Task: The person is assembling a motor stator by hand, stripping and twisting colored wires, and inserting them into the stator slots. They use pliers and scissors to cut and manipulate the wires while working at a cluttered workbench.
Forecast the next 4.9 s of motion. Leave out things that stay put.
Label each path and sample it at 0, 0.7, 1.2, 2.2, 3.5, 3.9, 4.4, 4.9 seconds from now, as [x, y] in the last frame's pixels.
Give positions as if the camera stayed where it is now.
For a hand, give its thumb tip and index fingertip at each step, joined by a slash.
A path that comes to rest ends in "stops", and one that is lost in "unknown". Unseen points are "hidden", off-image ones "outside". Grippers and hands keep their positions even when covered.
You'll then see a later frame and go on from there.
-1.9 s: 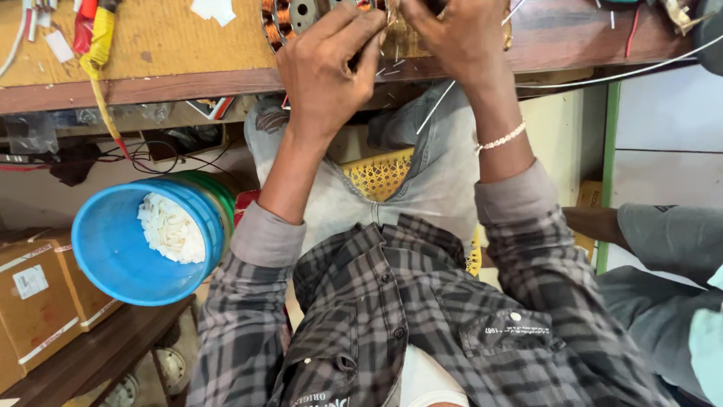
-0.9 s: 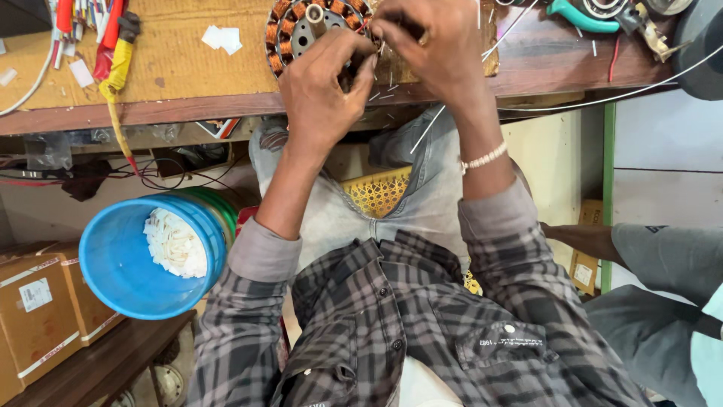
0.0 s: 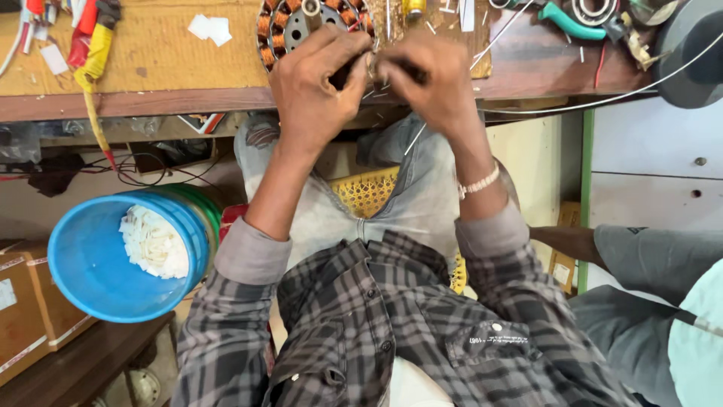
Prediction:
red, yellow and blue wire bundle: [359, 27] [355, 27] [353, 24] [347, 23] [355, 38] [353, 36] [353, 75] [357, 39]
left hand: [365, 51]/[365, 34] [367, 55]/[363, 37] [365, 53]/[365, 40] [359, 57]/[361, 41] [364, 61]/[361, 42] [365, 64]/[360, 51] [371, 65]/[364, 47] [380, 66]/[378, 51]
right hand: [371, 44]/[381, 32] [375, 25]/[386, 15] [373, 42]/[380, 29] [374, 49]/[384, 39] [378, 57]/[385, 48] [386, 42]/[392, 38] [381, 54]/[393, 46] [473, 143]/[456, 158]

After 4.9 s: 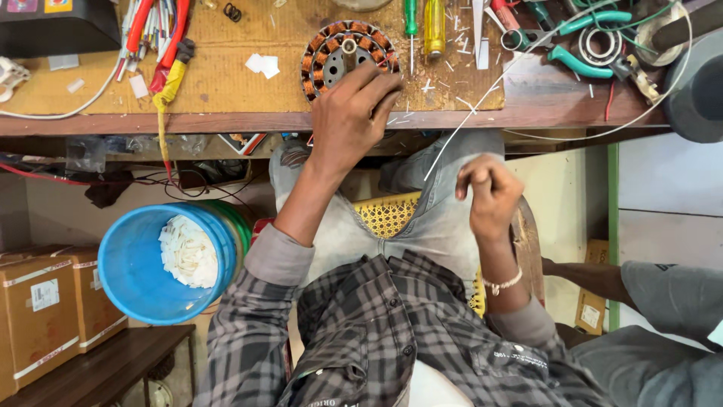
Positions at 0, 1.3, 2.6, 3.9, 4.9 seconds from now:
red, yellow and blue wire bundle: [378, 70] [328, 146] [316, 171] [315, 123] [322, 121]
left hand: [398, 93]/[396, 80] [306, 149]/[307, 144] [319, 179]/[325, 174] [366, 220]/[359, 200] [294, 119]/[284, 107]
right hand: [481, 161]/[466, 176] [352, 176]/[349, 182] [373, 216]/[371, 213] [403, 207]/[406, 206] [391, 123]/[398, 104]

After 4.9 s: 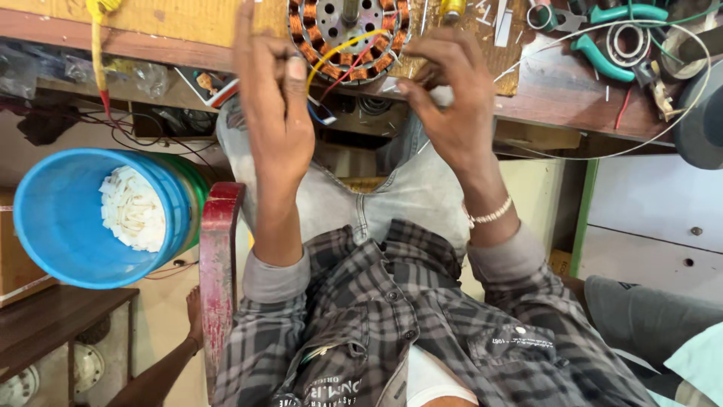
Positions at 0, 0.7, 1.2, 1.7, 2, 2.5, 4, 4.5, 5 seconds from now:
copper-wound motor stator: [348, 28] [348, 28] [341, 15] [340, 20] [345, 18] [352, 18] [341, 24] [335, 18] [342, 15]
red, yellow and blue wire bundle: [328, 70] [366, 43] [370, 26] [367, 28] [372, 27] [406, 21] [409, 12] [398, 49] hidden
left hand: [296, 61]/[284, 45] [378, 79]/[375, 64] [421, 56]/[425, 39] [428, 53]/[425, 43] [426, 51]/[422, 37] [425, 42]/[421, 35] [421, 42]/[429, 16] [428, 34]/[428, 12] [419, 35]/[427, 12]
right hand: [403, 87]/[416, 65] [454, 58]/[457, 54] [456, 73]/[463, 65] [453, 52]/[462, 47] [438, 20]/[448, 13] [434, 20]/[444, 7] [438, 26]/[449, 14] [437, 43]/[444, 34] [434, 15]/[445, 2]

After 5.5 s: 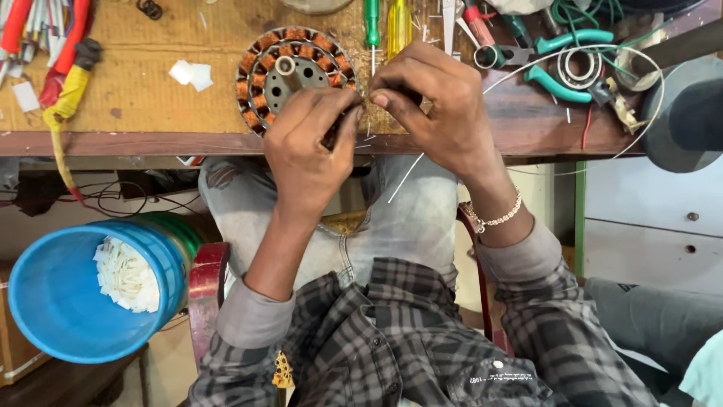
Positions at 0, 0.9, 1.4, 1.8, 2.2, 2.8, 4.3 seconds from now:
red, yellow and blue wire bundle: hidden [328, 88] [332, 83] [331, 90] [309, 93] [306, 102] [321, 133]
left hand: [357, 108]/[351, 90] [355, 111]/[354, 98] [353, 103]/[351, 88] [353, 109]/[351, 95] [353, 112]/[351, 96] [356, 114]/[353, 100] [340, 165]/[320, 133]
right hand: [382, 101]/[389, 89] [370, 100]/[380, 91] [371, 103]/[377, 89] [363, 108]/[363, 93] [372, 102]/[378, 93] [367, 104]/[373, 95] unknown

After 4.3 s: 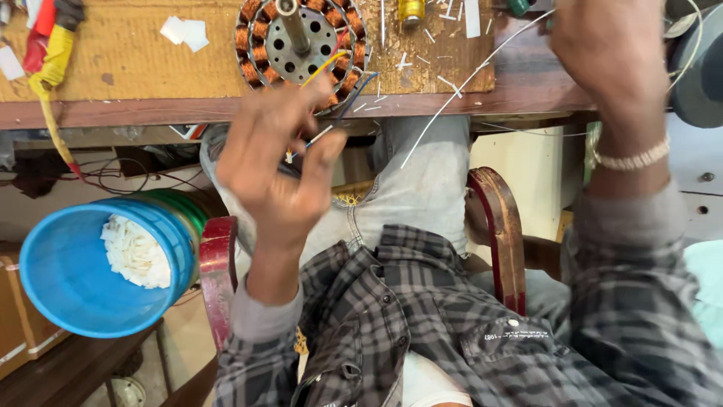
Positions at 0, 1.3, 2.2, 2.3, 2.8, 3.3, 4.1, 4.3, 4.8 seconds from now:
red, yellow and blue wire bundle: [325, 96] [331, 103] [322, 83] [322, 83] [322, 78] [358, 67] [348, 70] [332, 78] [370, 93]
steel scissors: hidden [434, 185] [414, 114] [417, 115] [427, 117] [464, 138] [393, 156] [394, 149] [399, 147]
left hand: [346, 128]/[323, 93] [439, 153]/[429, 117] [379, 90]/[379, 76] [384, 90]/[382, 79] [386, 91]/[384, 78] [357, 68]/[346, 41] [355, 64]/[341, 50] [352, 78]/[353, 64] [352, 85]/[359, 65]

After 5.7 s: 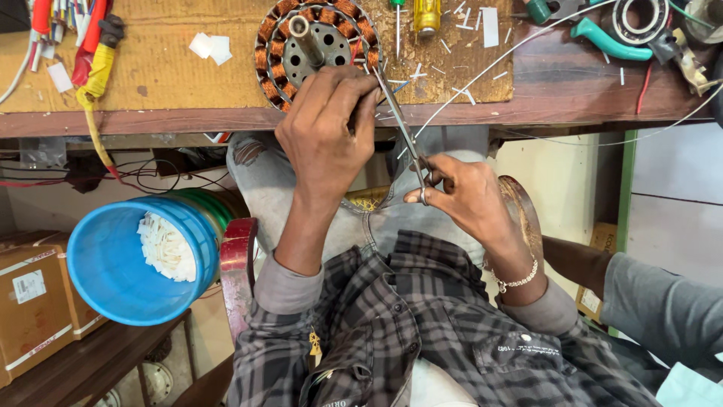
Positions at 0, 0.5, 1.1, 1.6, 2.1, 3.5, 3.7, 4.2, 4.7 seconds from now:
copper-wound motor stator: [317, 52] [312, 56] [306, 58] [300, 59] [302, 62] [290, 77] stops
red, yellow and blue wire bundle: [386, 93] [383, 98] [373, 111] [369, 119] [366, 121] [288, 149] [288, 149] [279, 162] [265, 144]
steel scissors: [407, 138] [412, 143] [467, 158] [410, 119] [405, 112] hidden [500, 14] stops
left hand: [373, 92]/[369, 83] [368, 92]/[365, 79] [365, 63]/[350, 39] [357, 67]/[350, 47] [352, 73]/[350, 53] [389, 96]/[361, 59] [247, 169]/[219, 152] [286, 168]/[280, 162] [261, 155]/[243, 149]
right hand: [409, 200]/[423, 168] [417, 203]/[439, 187] [451, 202]/[451, 158] [417, 190]/[429, 144] [413, 184]/[434, 145] [496, 83]/[490, 52] [506, 96]/[496, 73] [275, 175]/[254, 163] [276, 144]/[277, 138]

